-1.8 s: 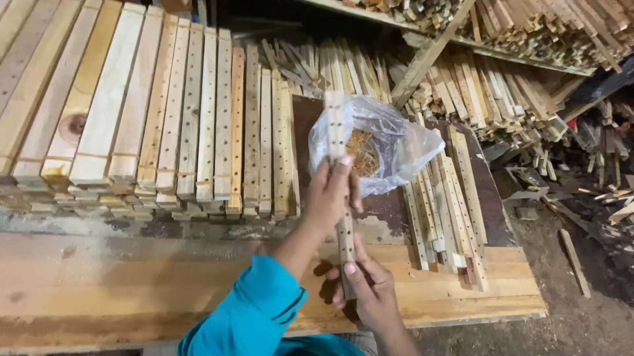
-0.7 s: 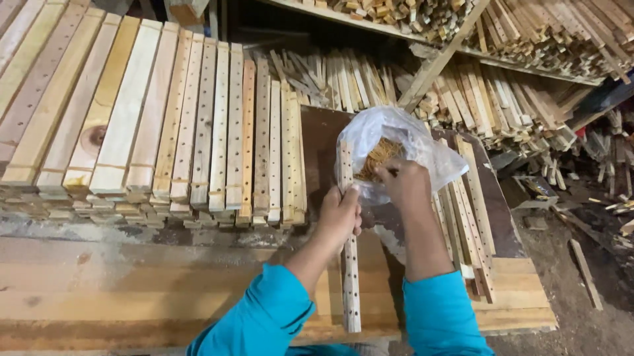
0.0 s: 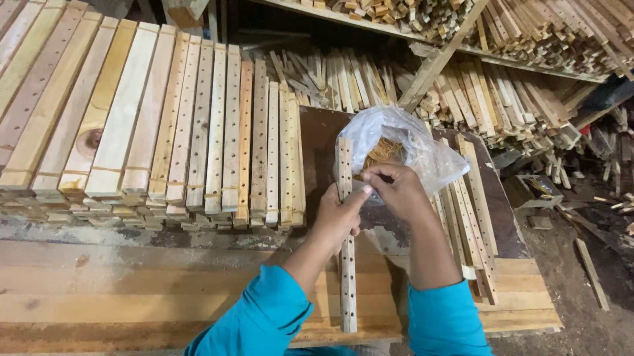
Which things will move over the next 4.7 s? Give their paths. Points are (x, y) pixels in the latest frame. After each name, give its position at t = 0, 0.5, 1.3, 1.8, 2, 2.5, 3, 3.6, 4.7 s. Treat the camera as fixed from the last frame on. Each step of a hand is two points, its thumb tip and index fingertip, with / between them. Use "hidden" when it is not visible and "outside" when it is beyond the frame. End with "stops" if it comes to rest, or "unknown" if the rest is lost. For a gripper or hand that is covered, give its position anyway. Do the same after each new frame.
bundle of brownish drilled wooden slats: (347, 235) (351, 239) (361, 259) (353, 241) (357, 240) (357, 244) (357, 243) (362, 252) (339, 226)
tan rubber band: (363, 177) (381, 166) (388, 163) (385, 149) (381, 151) (373, 154) (375, 155) (387, 170) (343, 317)
left hand: (366, 187)/(357, 194) (374, 194)/(371, 203) (386, 203)/(386, 218) (364, 183)/(370, 189) (368, 187)/(374, 190) (369, 190)/(379, 202) (375, 198)/(371, 193) (383, 205)/(383, 200) (330, 167)/(349, 196)
right hand: (367, 176)/(362, 177) (395, 154)/(395, 134) (381, 159)/(381, 152) (441, 141)/(429, 169) (408, 151)/(409, 135) (374, 144)/(372, 135) (372, 151)/(374, 134) (391, 149)/(385, 146) (382, 178)/(386, 177)

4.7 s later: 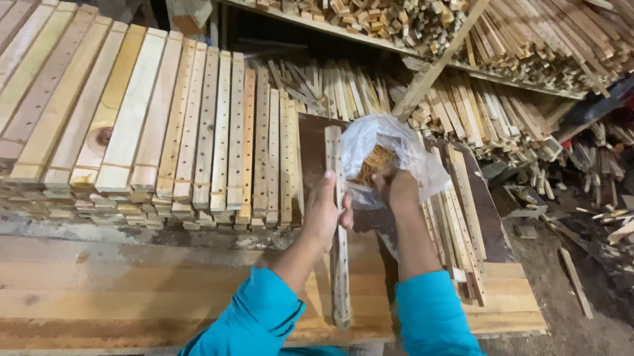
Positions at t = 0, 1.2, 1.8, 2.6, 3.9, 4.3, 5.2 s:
bundle of brownish drilled wooden slats: (338, 225) (339, 259) (340, 243) (345, 249) (353, 226) (367, 250) (352, 239)
tan rubber band: (342, 312) (316, 342) (333, 335) (333, 339) (363, 314) (395, 339) (393, 325)
tan rubber band: hidden (359, 171) (372, 154) (356, 159) (343, 147) (339, 166) (310, 159)
left hand: (329, 169)/(348, 197) (359, 192)/(366, 201) (344, 181)/(355, 188) (354, 188)/(363, 195) (348, 183)/(347, 180) (335, 172)/(341, 170) (299, 163)/(317, 159)
right hand: (376, 183)/(380, 182) (354, 155)/(353, 158) (422, 145)/(413, 173) (359, 146)/(353, 141) (351, 259)/(367, 233) (370, 279)/(370, 250) (355, 266)/(363, 235)

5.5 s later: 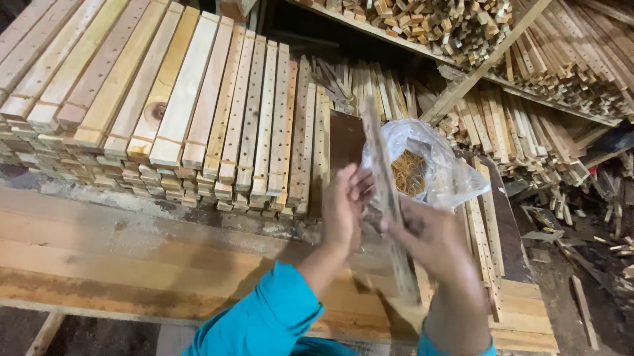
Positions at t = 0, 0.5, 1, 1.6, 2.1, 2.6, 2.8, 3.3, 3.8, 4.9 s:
bundle of brownish drilled wooden slats: (390, 203) (320, 154) stops
yellowish drilled wooden slat: hidden hidden hidden (481, 225) (477, 214) (421, 208) (419, 212) (418, 204) (402, 183) (359, 193)
pale drilled wooden slat: hidden hidden hidden (494, 224) (494, 224) (494, 224) (488, 220) (479, 186) (439, 177) (387, 194)
left hand: (346, 170)/(367, 171) (342, 227)/(343, 234) (340, 223)/(341, 213) (443, 266)/(441, 259) (456, 240)/(452, 230) (416, 215)/(427, 216) (419, 217)/(425, 218) (420, 215)/(426, 214) (407, 195)/(411, 193) (371, 170)/(382, 181)
right hand: (383, 229)/(386, 214) (315, 145)/(321, 160) (337, 155)/(328, 151) (470, 264)/(480, 264) (451, 281)/(446, 280) (467, 284)/(471, 277) (461, 284)/(471, 276) (428, 277)/(436, 264) (396, 265)/(408, 244) (382, 271)/(373, 260)

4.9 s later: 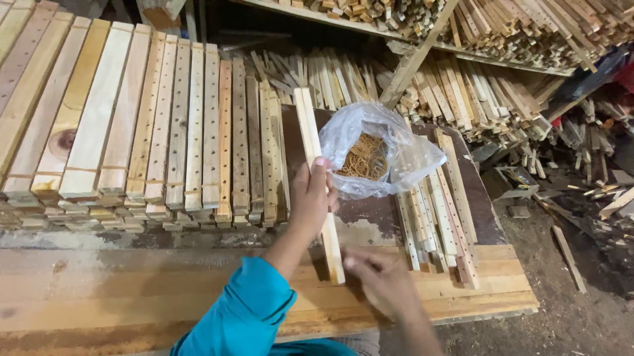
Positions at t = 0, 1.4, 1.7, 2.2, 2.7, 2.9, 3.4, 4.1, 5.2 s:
yellowish drilled wooden slat: (315, 186) (322, 201) (322, 203) (340, 222) (339, 220) (339, 216) (346, 215) (343, 217) (314, 200)
pale drilled wooden slat: (323, 186) (321, 195) (322, 196) (340, 215) (344, 214) (342, 210) (343, 211) (345, 217) (316, 198)
tan rubber band: hidden (339, 172) (344, 174) (377, 144) (373, 139) (371, 136) (369, 132) (367, 136) (356, 285)
left hand: (319, 161)/(334, 170) (340, 178)/(337, 178) (342, 180)/(339, 183) (359, 192)/(363, 207) (357, 189)/(361, 204) (351, 181)/(359, 197) (356, 186)/(362, 202) (357, 192)/(361, 207) (317, 162)/(321, 157)
right hand: (348, 260)/(341, 251) (344, 171)/(343, 170) (364, 150)/(354, 164) (376, 143)/(378, 135) (392, 132)/(392, 168) (418, 138)/(410, 161) (396, 128)/(381, 128) (371, 130)/(366, 126) (369, 290)/(365, 283)

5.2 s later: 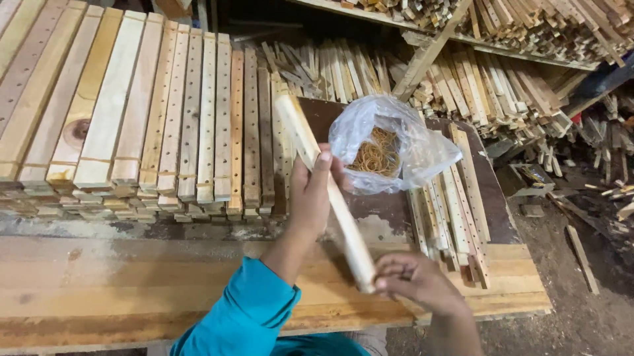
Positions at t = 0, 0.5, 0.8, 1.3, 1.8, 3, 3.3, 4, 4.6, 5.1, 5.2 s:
yellowish drilled wooden slat: (323, 194) (335, 225) (337, 223) (337, 225) (337, 250) (340, 242) (341, 249) (346, 239) (337, 222) (339, 170) (327, 149)
pale drilled wooden slat: (328, 194) (333, 225) (335, 223) (334, 225) (340, 250) (343, 242) (344, 249) (346, 239) (337, 222) (340, 170) (327, 149)
tan rubber band: (366, 281) (340, 311) (342, 309) (337, 313) (321, 339) (332, 339) (322, 345) (332, 330) (341, 313) hidden hidden
tan rubber band: hidden hidden (387, 150) (362, 171) (360, 155) (360, 151) (361, 157) (354, 147) (333, 132) (338, 85) (320, 73)
left hand: (327, 155)/(331, 151) (347, 167)/(345, 181) (357, 175)/(350, 176) (356, 181)/(352, 184) (370, 176)/(368, 197) (363, 174)/(366, 184) (371, 184)/(371, 197) (355, 174)/(363, 182) (337, 164)/(348, 163) (315, 186)/(310, 168) (307, 213)/(305, 195)
right hand: (378, 285)/(374, 278) (380, 148)/(380, 143) (385, 150)/(388, 149) (380, 154)/(376, 143) (350, 154)/(350, 141) (387, 164)/(390, 145) (360, 144)/(361, 136) (369, 161)/(363, 162) (338, 318)/(333, 293) (334, 220)/(332, 212) (323, 185)/(325, 174)

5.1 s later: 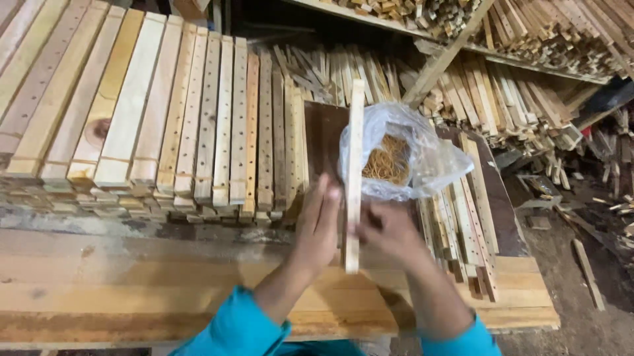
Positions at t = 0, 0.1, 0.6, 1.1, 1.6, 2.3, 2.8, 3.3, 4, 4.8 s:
yellowish drilled wooden slat: (354, 176) (343, 155) (299, 148) stops
pale drilled wooden slat: (355, 176) (343, 155) (299, 146) stops
tan drilled wooden slat: hidden hidden hidden hidden (450, 208) (450, 217) (404, 207) (393, 195) (386, 181) (368, 179)
whitish drilled wooden slat: hidden hidden hidden hidden (447, 198) (447, 198) (447, 198) (450, 190) (406, 170) (385, 183)
tan rubber band: (358, 92) (340, 80) hidden hidden hidden hidden hidden hidden hidden hidden
left hand: (333, 191)/(325, 173) (322, 217)/(319, 200) (313, 247)/(311, 223) (326, 251)/(333, 238) (415, 266)/(406, 254) (420, 252)/(415, 242) (407, 223)/(410, 232) (386, 209)/(394, 208) (388, 202)/(390, 194) (372, 180)/(384, 177)
right hand: (347, 226)/(345, 218) (338, 190)/(340, 179) (291, 183)/(323, 188) (388, 154)/(385, 147) (448, 232)/(454, 232) (442, 266)/(440, 257) (437, 249)/(444, 242) (442, 233)/(444, 225) (386, 254)/(391, 238) (384, 261)/(375, 237)

